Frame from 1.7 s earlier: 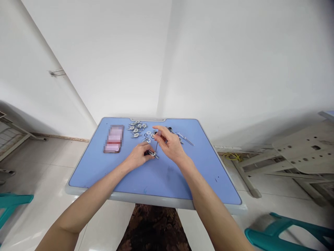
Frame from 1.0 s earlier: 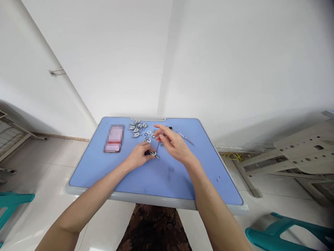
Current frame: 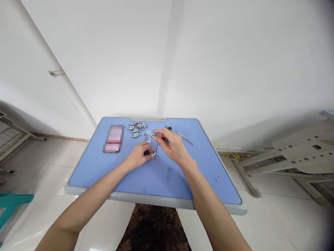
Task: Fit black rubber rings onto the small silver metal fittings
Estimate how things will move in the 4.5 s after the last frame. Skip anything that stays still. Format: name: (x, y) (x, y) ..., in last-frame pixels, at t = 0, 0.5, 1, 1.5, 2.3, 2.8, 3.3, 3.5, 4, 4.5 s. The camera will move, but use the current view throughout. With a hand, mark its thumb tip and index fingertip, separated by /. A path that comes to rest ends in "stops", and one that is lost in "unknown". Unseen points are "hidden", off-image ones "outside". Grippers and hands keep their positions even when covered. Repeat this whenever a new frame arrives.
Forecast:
right hand: (156, 137)/(154, 135) (156, 135)/(156, 135) (155, 137)/(154, 135) (153, 136)/(158, 136) (158, 132)/(162, 134) (159, 131)/(163, 134) (159, 131)/(164, 134) (159, 131)/(165, 135) (159, 131)/(165, 135) (157, 132)/(162, 135)

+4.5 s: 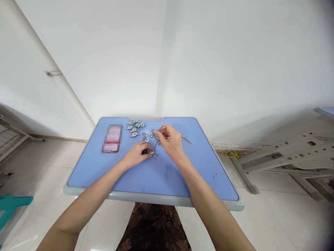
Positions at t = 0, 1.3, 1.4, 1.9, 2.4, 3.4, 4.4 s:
right hand: (155, 131)/(160, 134) (159, 136)/(154, 128) (157, 137)/(152, 129) (152, 136)/(149, 131) stops

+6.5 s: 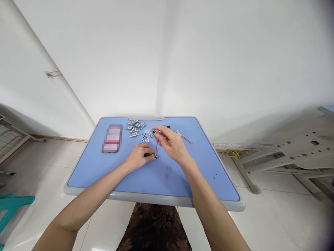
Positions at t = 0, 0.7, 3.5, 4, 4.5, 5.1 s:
right hand: (158, 134)/(152, 130) (154, 135)/(157, 135) (151, 140)/(146, 138) (152, 142)/(145, 139) (151, 142)/(147, 139) (153, 142)/(144, 137)

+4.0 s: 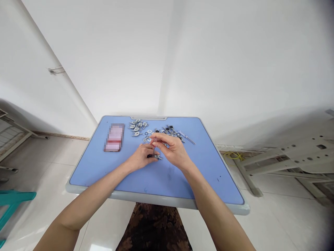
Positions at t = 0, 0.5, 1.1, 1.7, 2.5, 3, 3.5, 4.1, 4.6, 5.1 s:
red-handled screwdriver: (154, 146) (155, 146) (155, 145) (159, 144) (160, 144) (160, 145) (159, 146) (160, 145) (162, 145) (163, 144)
right hand: (155, 142)/(149, 139) (155, 142)/(151, 139) (157, 142)/(148, 137) (161, 137)/(155, 132) (162, 137)/(156, 135) (162, 138)/(155, 135) (158, 140)/(153, 140) (160, 139)/(153, 134) (165, 137)/(160, 140) (164, 137)/(160, 138)

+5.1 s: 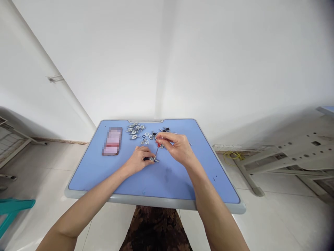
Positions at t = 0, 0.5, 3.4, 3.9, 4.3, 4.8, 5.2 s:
red-handled screwdriver: (158, 146) (171, 131) (173, 133) (172, 132) (156, 166) (187, 143) (187, 131)
right hand: (159, 140)/(155, 140) (177, 124)/(176, 123) (180, 126)/(180, 123) (178, 125)/(178, 123) (161, 161)/(163, 159) (192, 141)/(195, 140) (191, 129)/(195, 131)

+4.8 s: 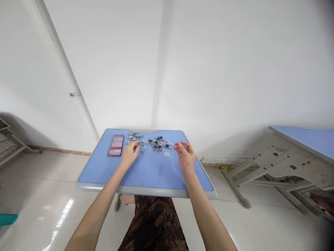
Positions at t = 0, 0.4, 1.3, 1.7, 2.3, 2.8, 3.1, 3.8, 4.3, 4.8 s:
red-handled screwdriver: (174, 146) (175, 138) (174, 141) (174, 140) (175, 142) (178, 152) (179, 158) hidden hidden (171, 159)
black rubber ring: (142, 153) (142, 153) hidden hidden (148, 147) (148, 147) (148, 147) hidden hidden hidden
silver metal fitting with black centre: hidden hidden hidden hidden hidden hidden (159, 148) (154, 148) (140, 159) (149, 163)
left hand: (138, 147)/(140, 143) (141, 153)/(142, 146) (149, 149)/(148, 141) (148, 151)/(147, 142) (146, 148)/(150, 143) (144, 146)/(149, 145) (144, 146)/(149, 146) (148, 145)/(151, 145) (140, 155)/(143, 155) (146, 155)/(147, 155)
right hand: (177, 143)/(180, 144) (178, 136)/(181, 138) (178, 136)/(179, 138) (177, 137)/(179, 138) (179, 137)/(180, 138) (166, 147)/(165, 148) (161, 148)/(159, 145) (155, 150)/(152, 148) (148, 157)/(145, 156) (153, 156)/(148, 152)

